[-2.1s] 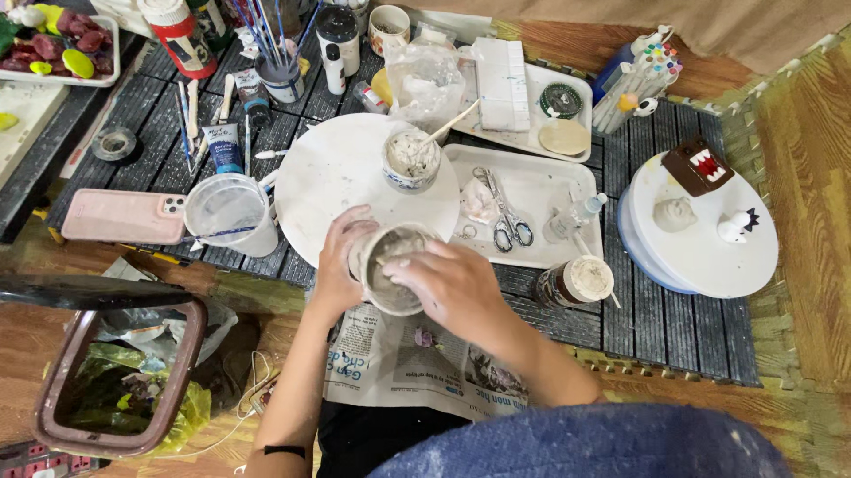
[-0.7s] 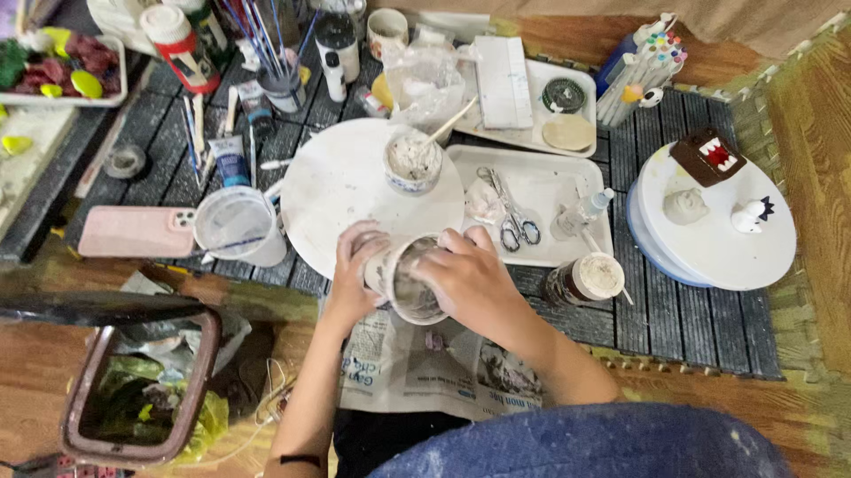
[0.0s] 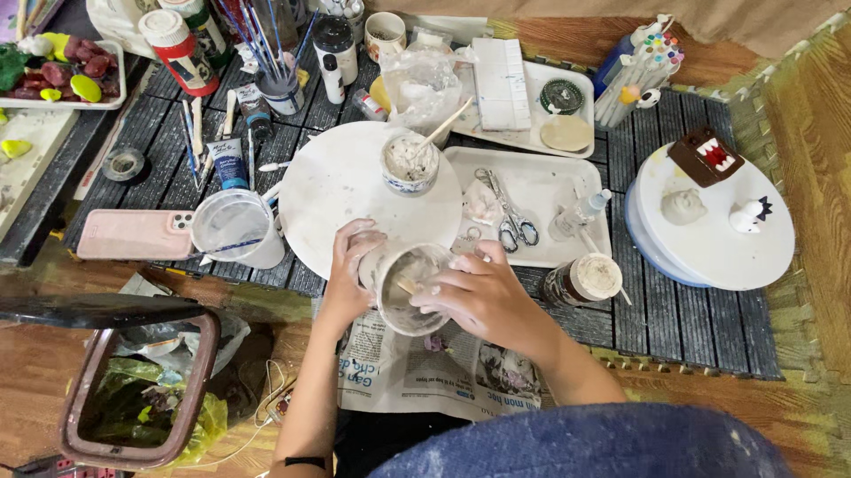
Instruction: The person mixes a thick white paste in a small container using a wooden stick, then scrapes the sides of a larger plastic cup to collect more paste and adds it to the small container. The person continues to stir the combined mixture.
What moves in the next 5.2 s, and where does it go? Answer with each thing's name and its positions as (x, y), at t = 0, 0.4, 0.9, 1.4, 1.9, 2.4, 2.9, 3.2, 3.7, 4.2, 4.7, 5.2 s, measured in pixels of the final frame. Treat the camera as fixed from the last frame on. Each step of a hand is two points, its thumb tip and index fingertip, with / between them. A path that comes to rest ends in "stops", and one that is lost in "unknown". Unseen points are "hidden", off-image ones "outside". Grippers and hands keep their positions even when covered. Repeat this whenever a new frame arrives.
flat wooden scraping stick: (407, 288) (422, 283) (409, 271) (410, 275) (411, 278) (412, 281) (418, 280) (401, 282) (402, 275) (411, 269) (421, 263) (432, 266)
left hand: (404, 283)/(381, 240) (401, 285)/(384, 239) (402, 284)/(382, 240) (402, 286)/(385, 240) (401, 286)/(388, 240) (396, 284)/(373, 207) (394, 278)/(370, 209) (393, 272)/(369, 207) (393, 273)/(367, 208) stops
right hand: (437, 309)/(416, 302) (440, 300)/(440, 284) (413, 297)/(413, 277) (408, 272)/(405, 262) (423, 281)/(418, 277) (429, 296)/(421, 296) (435, 303)/(430, 290) (419, 302)/(400, 290) (413, 295)/(408, 280) (424, 292)/(407, 278) (436, 284)/(432, 274) (410, 290)/(402, 280)

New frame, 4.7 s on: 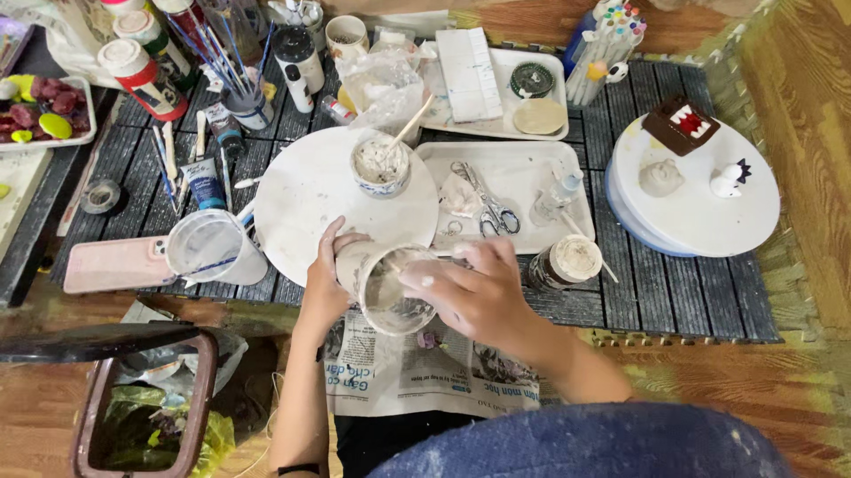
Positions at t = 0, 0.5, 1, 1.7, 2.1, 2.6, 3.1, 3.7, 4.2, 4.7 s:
large paste-coated plastic cup: (388, 283) (385, 285) (391, 290) (395, 288) (389, 291) (391, 292) (391, 295) (371, 293) (321, 245) (337, 244)
flat wooden scraping stick: (398, 271) (410, 272) (421, 273) hidden hidden hidden hidden (437, 275) (404, 251) (434, 239)
left hand: (382, 285)/(342, 220) (384, 283)/(343, 224) (380, 284)/(344, 227) (382, 284)/(360, 236) (375, 279)/(359, 236) (376, 280)/(358, 236) (374, 277)/(361, 236) (368, 287)/(310, 224) (330, 278)/(242, 225) (339, 277)/(268, 235)
right hand: (415, 290)/(409, 281) (394, 297)/(384, 288) (435, 287)/(439, 275) (410, 301)/(405, 285) (408, 307)/(404, 302) (429, 294)/(426, 287) (408, 322)/(403, 306) (467, 279)/(467, 278) (415, 255)/(406, 242) (461, 238)/(449, 233)

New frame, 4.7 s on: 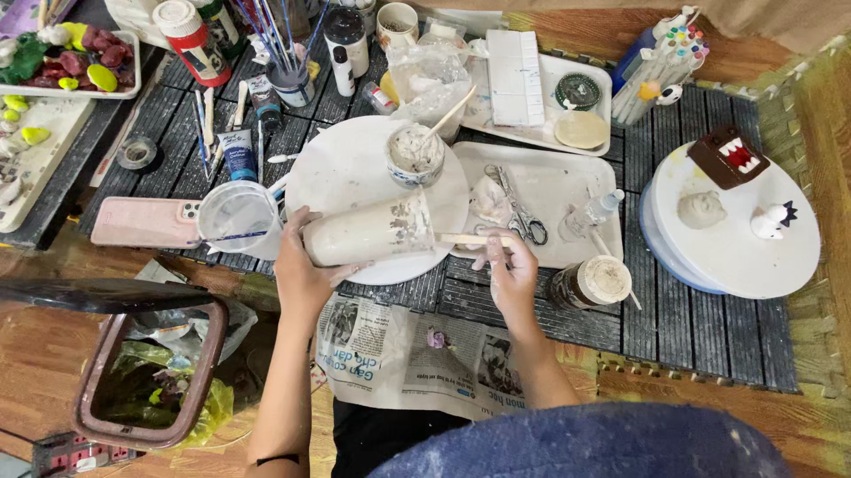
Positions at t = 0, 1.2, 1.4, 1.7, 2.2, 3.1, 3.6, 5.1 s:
large paste-coated plastic cup: (370, 231) (364, 224) (349, 196) (352, 178) (356, 170) (357, 163) (358, 171) (337, 177)
flat wooden scraping stick: (465, 239) (469, 247) (465, 244) (459, 247) (458, 247) (453, 242) (448, 233) (470, 196)
left hand: (367, 264)/(304, 213) (319, 216)/(283, 195) (330, 177)/(257, 150) (371, 160)/(295, 115) (379, 152)/(312, 88) (391, 159)/(319, 126) (366, 174)/(330, 127) (317, 141)/(294, 121)
right hand: (493, 241)/(481, 235) (503, 260)/(491, 250) (506, 257)/(494, 250) (502, 257)/(491, 250) (500, 254)/(487, 250) (505, 254)/(491, 249) (488, 246)/(475, 239) (516, 209)/(496, 207)

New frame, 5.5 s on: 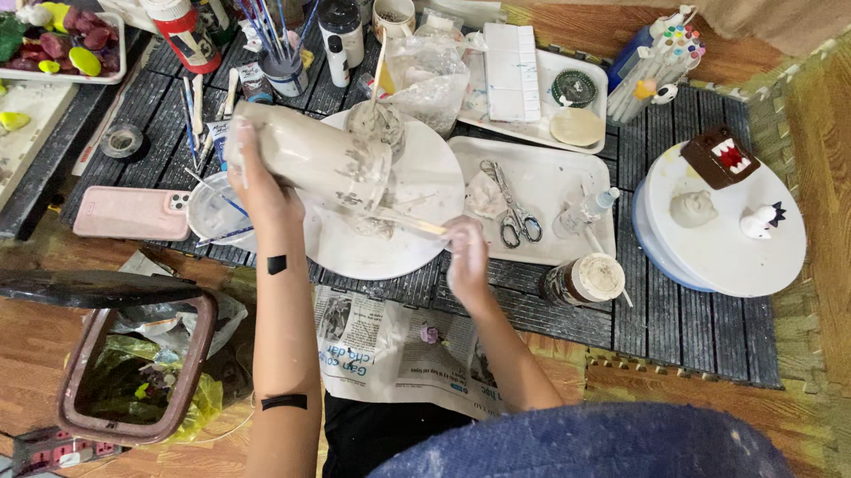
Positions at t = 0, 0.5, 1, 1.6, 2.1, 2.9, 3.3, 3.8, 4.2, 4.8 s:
large paste-coated plastic cup: (312, 159) (288, 168) (299, 198) (297, 203) (307, 211) (316, 223) (319, 221) (338, 208) (345, 188) (340, 192)
flat wooden scraping stick: (415, 223) (430, 219) (431, 211) (415, 179) (417, 184) (420, 190) (412, 212) (379, 228) (387, 226) (399, 223)
left hand: (243, 128)/(249, 116) (195, 146)/(229, 123) (210, 161)/(253, 144) (217, 168)/(264, 149) (234, 170)/(276, 150) (247, 177)/(284, 159) (250, 172)/(291, 156) (278, 165)/(311, 145) (291, 160)/(321, 145) (269, 144)/(307, 132)
right hand: (457, 232)/(447, 235) (472, 222)/(464, 229) (468, 225)/(463, 230) (440, 157)/(434, 150) (405, 166)/(405, 163) (440, 165)/(437, 165) (435, 191)/(433, 185) (426, 246)/(420, 246) (386, 205)/(378, 200) (407, 220)/(398, 212)

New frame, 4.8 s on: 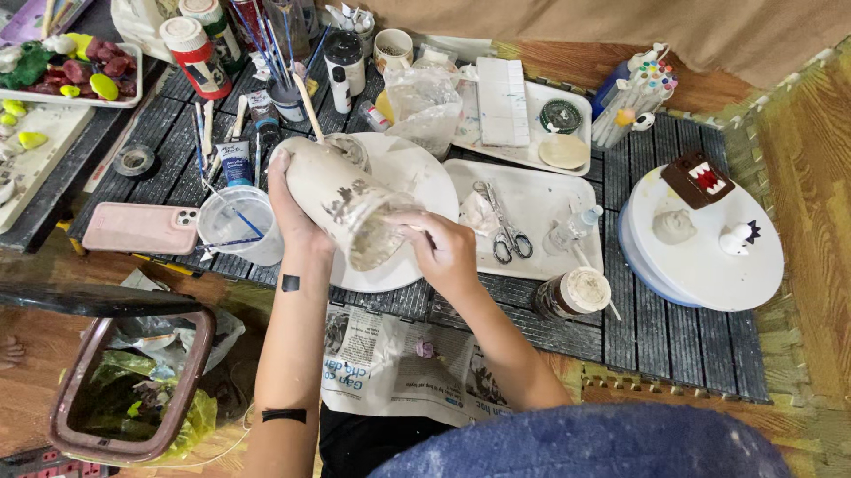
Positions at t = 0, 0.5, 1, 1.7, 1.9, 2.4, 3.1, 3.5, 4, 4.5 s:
large paste-coated plastic cup: (343, 200) (346, 186) (341, 185) (324, 162) (317, 165) (308, 175) (322, 166) (331, 170) (333, 165) (313, 150)
flat wooden scraping stick: (399, 228) hidden hidden (431, 201) (427, 204) (423, 218) (456, 203) (430, 200) (385, 195) (394, 197)
left hand: (280, 155)/(314, 145) (290, 148)/(329, 139) (276, 127)/(314, 123) (269, 121)/(275, 109) (269, 129)/(247, 115) (259, 141)/(232, 119) (241, 126)/(283, 113) (262, 114)/(311, 111) (267, 107)/(318, 105) (238, 113)/(266, 97)
right hand: (407, 226)/(399, 217) (388, 204)/(382, 198) (393, 215)/(383, 205) (460, 211)/(451, 204) (451, 218)/(443, 209) (445, 237)/(442, 227) (496, 223)/(491, 215) (377, 200)/(369, 187) (400, 203)/(389, 190) (433, 206)/(421, 202)

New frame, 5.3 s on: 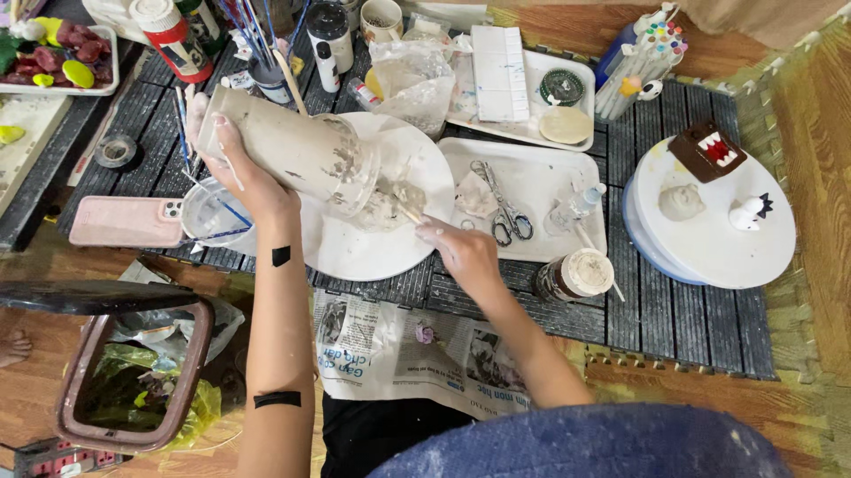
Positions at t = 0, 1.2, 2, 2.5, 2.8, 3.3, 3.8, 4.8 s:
large paste-coated plastic cup: (290, 150) (321, 168) (311, 152) (316, 157) (314, 144) (296, 139) (297, 220) (308, 237)
flat wooden scraping stick: (407, 212) hidden hidden hidden (388, 194) (412, 193) (426, 194) (456, 174)
left hand: (218, 126)/(201, 102) (264, 116)/(303, 111) (241, 91)/(292, 85) (247, 93)/(300, 94) (247, 85)/(289, 82) (235, 103)/(208, 88) (247, 217)/(235, 184) (237, 211)/(278, 175)
right hand: (433, 232)/(424, 228) (359, 184)/(353, 175) (387, 199)/(362, 181) (365, 199)/(348, 200) (416, 205)/(403, 204) (447, 213)/(438, 201) (461, 212)/(455, 203) (477, 186)/(477, 176)

